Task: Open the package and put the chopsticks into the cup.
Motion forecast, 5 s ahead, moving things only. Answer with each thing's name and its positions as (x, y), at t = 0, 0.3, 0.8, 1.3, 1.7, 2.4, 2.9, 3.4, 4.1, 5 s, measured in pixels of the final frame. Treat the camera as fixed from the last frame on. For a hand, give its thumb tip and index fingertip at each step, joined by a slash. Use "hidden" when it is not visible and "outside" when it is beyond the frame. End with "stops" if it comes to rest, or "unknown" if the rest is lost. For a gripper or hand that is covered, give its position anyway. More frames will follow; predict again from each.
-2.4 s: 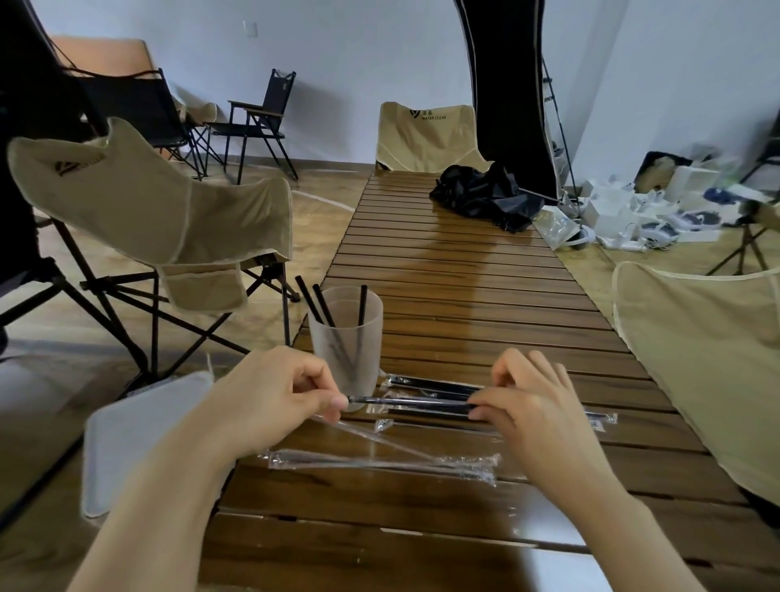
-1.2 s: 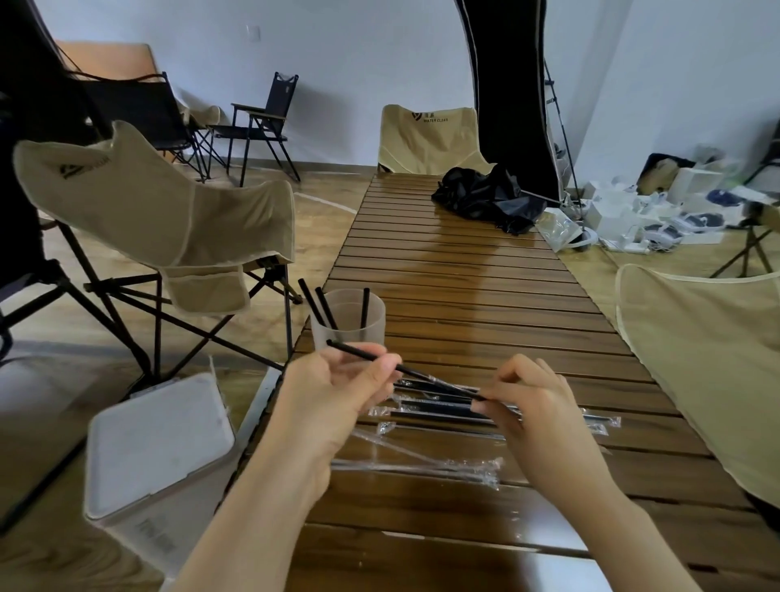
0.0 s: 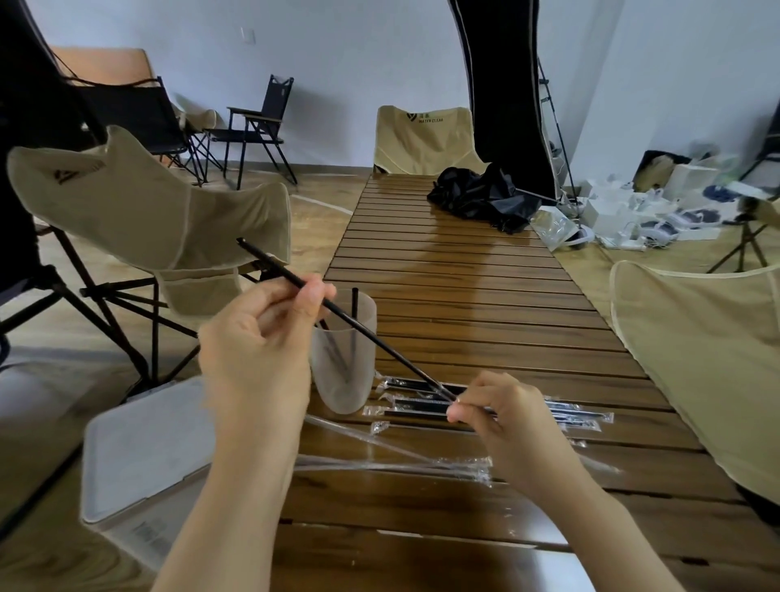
black chopstick: (347, 320) (323, 290) (293, 275) (317, 327) stops
clear plastic wrapper: (524, 433) (524, 433) (496, 473) (496, 474) (465, 472) stops
black chopstick: hidden hidden (460, 417) (460, 417) (460, 417) (446, 433) (454, 437) (406, 418) (418, 398) (426, 409)
clear plastic wrapper: hidden hidden (460, 417) (460, 417) (460, 417) (446, 433) (454, 437) (406, 418) (413, 398) (408, 407)
left hand: (317, 282)/(318, 275) (339, 290)/(340, 280) (295, 265)/(286, 256) (337, 325)/(293, 268) (333, 370)/(302, 329) (393, 437)/(396, 420) (359, 458)/(362, 440) (390, 419)/(394, 395) (365, 401)/(382, 403) (405, 409)/(413, 405)
right hand: (448, 406)/(441, 415) (446, 409)/(439, 417) (383, 462)/(380, 457) (386, 458)/(377, 434) (457, 436)/(448, 404) (464, 430)/(447, 408) (466, 435)/(455, 428) (428, 417)/(417, 414) (493, 413)/(489, 409) (466, 426)/(461, 426)

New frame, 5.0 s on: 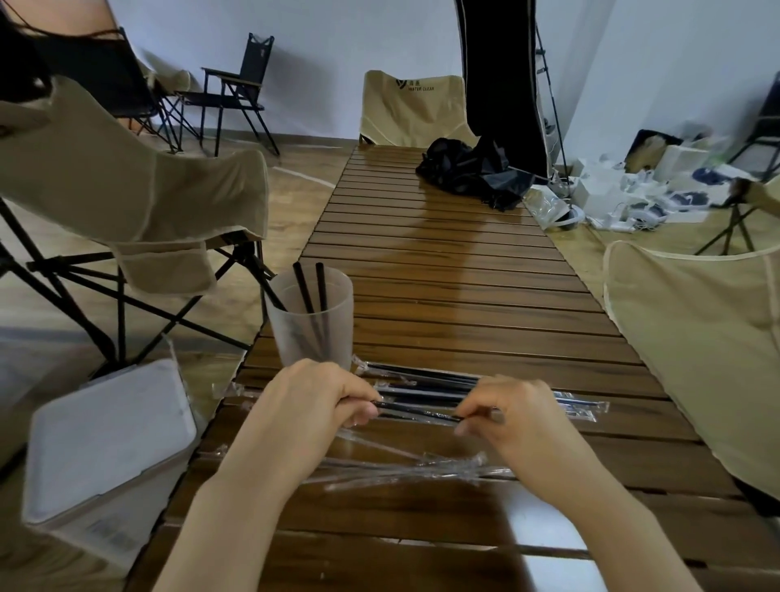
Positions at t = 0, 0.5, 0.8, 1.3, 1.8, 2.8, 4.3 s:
black chopstick: (406, 411) (405, 411) (408, 409) (409, 417) (413, 409) (409, 413) (428, 406)
clear plastic wrapper: (384, 409) (378, 407) (383, 406) (385, 415) (387, 409) (385, 410) (341, 409)
left hand: (385, 402)/(393, 397) (368, 402)/(381, 399) (369, 400)/(382, 395) (382, 411)/(395, 407) (379, 408)/(394, 406) (383, 406)/(394, 411) (370, 405)/(373, 403)
right hand: (452, 420)/(447, 421) (467, 422)/(457, 427) (459, 424)/(456, 430) (442, 419)/(431, 428) (455, 413)/(450, 428) (438, 416)/(427, 435) (487, 409)/(478, 409)

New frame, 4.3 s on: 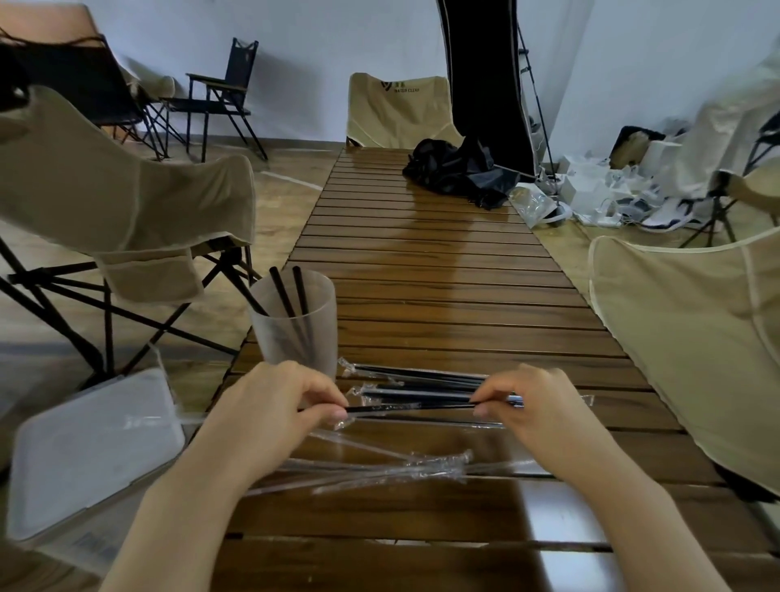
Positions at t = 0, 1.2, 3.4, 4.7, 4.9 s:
black chopstick: (408, 406) (426, 419) (272, 293) (267, 313) (267, 313)
clear plastic wrapper: (323, 413) (290, 425) (346, 453) hidden hidden
black chopstick: hidden hidden (452, 403) (422, 404) (413, 389)
clear plastic wrapper: hidden hidden (452, 403) (422, 404) (407, 389)
left hand: (355, 408)/(358, 406) (393, 409)/(395, 406) (270, 254)/(266, 233) (413, 392)/(420, 371) (375, 378)/(381, 388)
right hand: (472, 407)/(463, 407) (449, 412)/(438, 411) (473, 419)/(461, 386) (444, 389)/(440, 389) (469, 386)/(457, 383)

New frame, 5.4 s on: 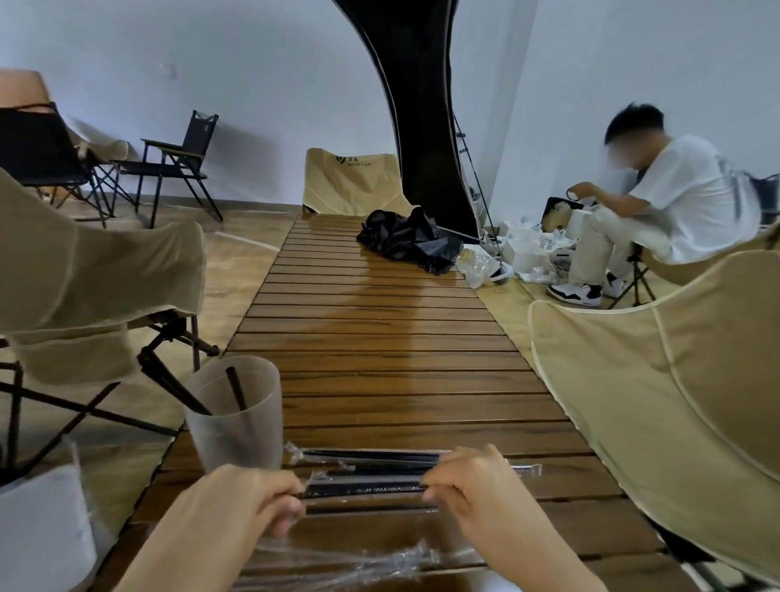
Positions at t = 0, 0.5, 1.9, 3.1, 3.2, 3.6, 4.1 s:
clear plastic wrapper: (360, 489) (351, 483) (346, 483) (343, 486) (344, 486) (339, 489) (326, 491)
left hand: (317, 484)/(320, 497) (299, 482)/(298, 511) (308, 488)/(314, 505) (334, 488)/(338, 503) (330, 485)/(336, 505) (324, 488)/(333, 518) (319, 491)/(328, 513)
right hand: (420, 483)/(418, 503) (424, 480)/(435, 507) (425, 481)/(428, 503) (421, 476)/(398, 483) (424, 476)/(397, 468) (418, 491)/(412, 490) (423, 488)/(429, 483)

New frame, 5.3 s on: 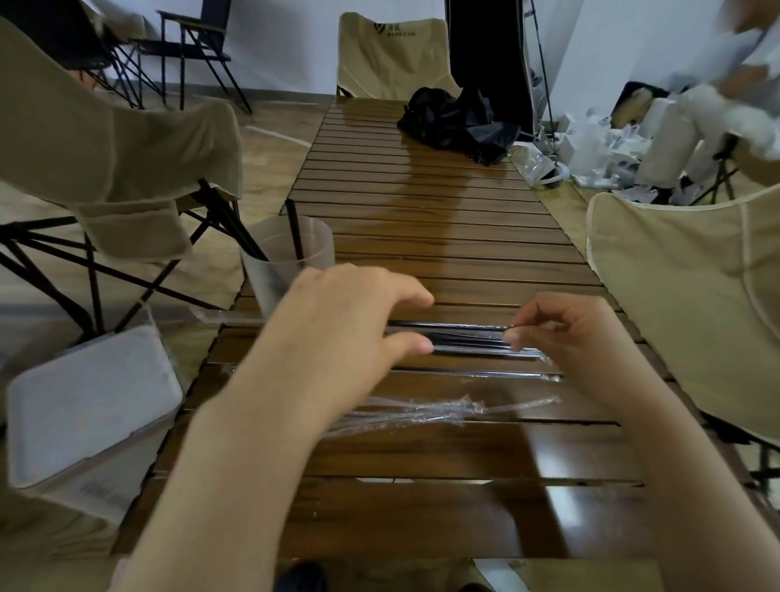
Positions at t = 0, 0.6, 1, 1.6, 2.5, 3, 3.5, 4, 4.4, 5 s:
black chopstick: (420, 326) (415, 332) (413, 335) (456, 328) (455, 287) (372, 164) (249, 173) (293, 257) stops
clear plastic wrapper: (353, 323) (342, 336) (333, 339) (297, 323) (355, 403) (355, 403) (355, 403) (355, 403) (357, 410) (362, 421)
left hand: (442, 330)/(447, 276) (378, 334)/(380, 328) (382, 333)/(382, 325) (346, 315)/(350, 317) (441, 287)/(454, 271) (391, 190)/(399, 174) (257, 162)/(262, 139) (291, 175)/(263, 122) (440, 366)/(458, 334) (404, 410)/(420, 391)
right hand: (501, 334)/(512, 335) (508, 330)/(517, 338) (463, 338)/(452, 333) (482, 330)/(470, 324) (458, 298)/(453, 290) (428, 317)/(429, 293) (449, 384)/(443, 361) (454, 379)/(447, 366) (461, 380)/(453, 368) (481, 371)/(470, 361)

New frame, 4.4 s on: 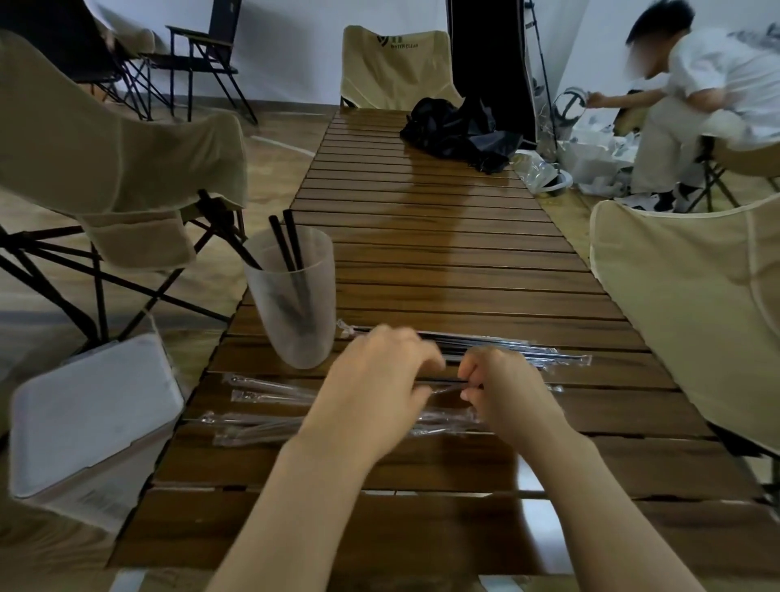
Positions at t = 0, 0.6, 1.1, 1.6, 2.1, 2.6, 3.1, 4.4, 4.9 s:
clear plastic wrapper: (355, 421) (360, 432) (362, 430) (372, 419) stops
black chopstick in clear wrapper: (451, 382) (451, 382) (459, 380) (457, 326) (410, 335) (410, 341) (410, 343) stops
left hand: (440, 376)/(458, 343) (404, 420)/(420, 401) (387, 412)/(413, 394) (391, 360)/(421, 314) (410, 331)/(418, 333) (389, 340)/(390, 358) (389, 326)/(392, 354) (375, 342)/(383, 365) (373, 343)/(380, 368)
right hand: (462, 390)/(454, 377) (481, 381)/(470, 370) (485, 380)/(476, 376) (534, 347)/(522, 335) (468, 340)/(456, 345) (493, 346)/(490, 370) (488, 345)/(475, 350) (468, 349)/(461, 350) (479, 347)/(466, 332)

